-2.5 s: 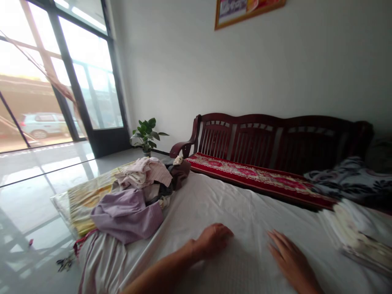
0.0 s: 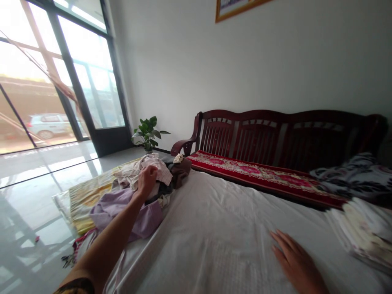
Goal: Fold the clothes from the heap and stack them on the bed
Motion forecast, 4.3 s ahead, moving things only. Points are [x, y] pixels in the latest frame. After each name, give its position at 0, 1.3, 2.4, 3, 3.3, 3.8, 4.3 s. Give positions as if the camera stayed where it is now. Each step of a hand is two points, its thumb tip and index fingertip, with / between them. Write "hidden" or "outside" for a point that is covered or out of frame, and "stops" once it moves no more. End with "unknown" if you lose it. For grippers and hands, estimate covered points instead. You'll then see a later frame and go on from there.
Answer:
cream long-sleeved top with light blue ribbed vest panel: [130, 177] [132, 175] [199, 242] [195, 239] [202, 233] [223, 225] [255, 263]
left hand: [156, 172]/[158, 170] [141, 175]/[140, 170] [202, 253]/[213, 242] [201, 242]/[205, 240] [199, 220]/[197, 221] [209, 189]/[204, 191] [216, 224]/[219, 226]
right hand: [274, 247]/[271, 234] [274, 246]/[270, 234] [274, 250]/[264, 238] [274, 250]/[264, 237] [270, 244]/[262, 235] [260, 214]/[255, 216] [314, 248]/[300, 243]

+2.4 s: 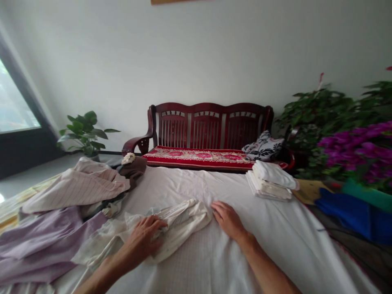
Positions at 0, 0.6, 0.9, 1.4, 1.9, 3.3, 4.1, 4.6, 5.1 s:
cream long-sleeved top with light blue ribbed vest panel: [153, 233] [150, 232] [155, 224] [168, 209] [198, 228] [200, 189] [188, 171] [193, 225] [195, 222]
left hand: [158, 241]/[168, 228] [157, 232]/[161, 229] [151, 213]/[151, 215] [154, 181]/[151, 185] [169, 210]/[173, 211] [165, 170]/[165, 162] [124, 123]/[126, 125] [162, 171]/[160, 177] [171, 177]/[171, 172]
right hand: [216, 212]/[209, 206] [216, 212]/[209, 206] [211, 209]/[208, 204] [200, 189]/[198, 192] [232, 200]/[228, 200] [245, 155]/[242, 153] [270, 136]/[265, 137] [229, 176]/[233, 182] [227, 181]/[226, 183]

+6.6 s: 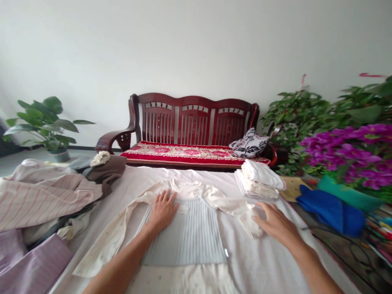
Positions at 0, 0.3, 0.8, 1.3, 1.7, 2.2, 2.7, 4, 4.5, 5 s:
left hand: [175, 203]/[175, 193] [175, 203]/[175, 193] [175, 203]/[175, 193] [178, 194]/[178, 191] [205, 185]/[206, 180] [205, 180]/[204, 182] [219, 202]/[220, 195] [210, 221]/[208, 202] [204, 233]/[207, 214] [113, 218]/[114, 216]
right hand: [255, 214]/[254, 205] [254, 217]/[251, 217] [283, 211]/[277, 209] [283, 219]/[281, 215] [282, 219]/[280, 214] [283, 218]/[283, 212] [237, 206]/[234, 198] unknown

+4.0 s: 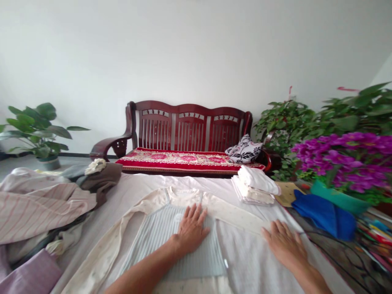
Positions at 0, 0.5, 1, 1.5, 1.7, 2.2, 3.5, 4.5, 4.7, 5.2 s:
cream long-sleeved top with light blue ribbed vest panel: [176, 243] [177, 246] [178, 245] [177, 245] [177, 245] [178, 245] [179, 242] [178, 245] [176, 245] [176, 251]
left hand: [209, 229]/[207, 210] [204, 243]/[206, 222] [107, 230]/[109, 228] [98, 189]/[97, 192] [101, 191]/[99, 195] [130, 201]/[136, 197] [164, 196]/[163, 188] [174, 237]/[174, 217] [166, 264]/[168, 235] outside/[163, 255]

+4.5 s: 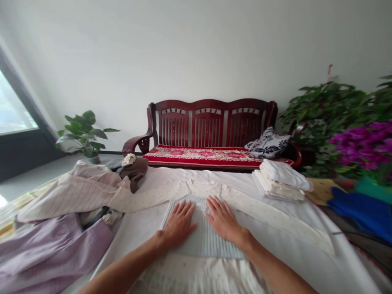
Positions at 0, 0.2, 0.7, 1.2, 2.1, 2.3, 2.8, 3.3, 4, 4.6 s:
left hand: [196, 222]/[195, 205] [189, 244]/[190, 220] [181, 267]/[187, 236] [175, 281]/[183, 244] [185, 209]/[182, 195] [183, 209]/[181, 196] [216, 204]/[216, 192] [224, 206]/[220, 193] [193, 195]/[189, 184] [194, 196]/[190, 185]
right hand: [206, 214]/[206, 200] [206, 238]/[203, 217] [212, 280]/[200, 250] [210, 265]/[199, 243] [193, 196]/[192, 188] [194, 194]/[192, 187] [218, 181]/[218, 183] [216, 182]/[217, 182] [200, 177]/[200, 179] [194, 177]/[194, 179]

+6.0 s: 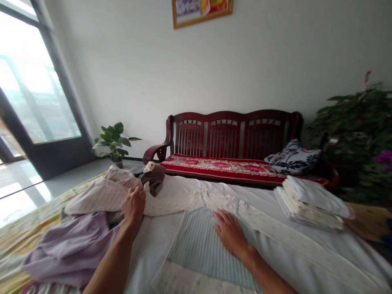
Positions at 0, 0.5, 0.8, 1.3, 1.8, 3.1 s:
left hand: [144, 191]/[143, 189] [160, 182]/[161, 183] [214, 209]/[215, 203] [179, 213]/[179, 198] [190, 211]/[192, 198] [205, 205]/[203, 195]
right hand: [216, 223]/[213, 213] [217, 223]/[213, 214] [225, 211]/[218, 207] [227, 204]/[223, 194] [243, 207]/[239, 197] [220, 212]/[221, 202]

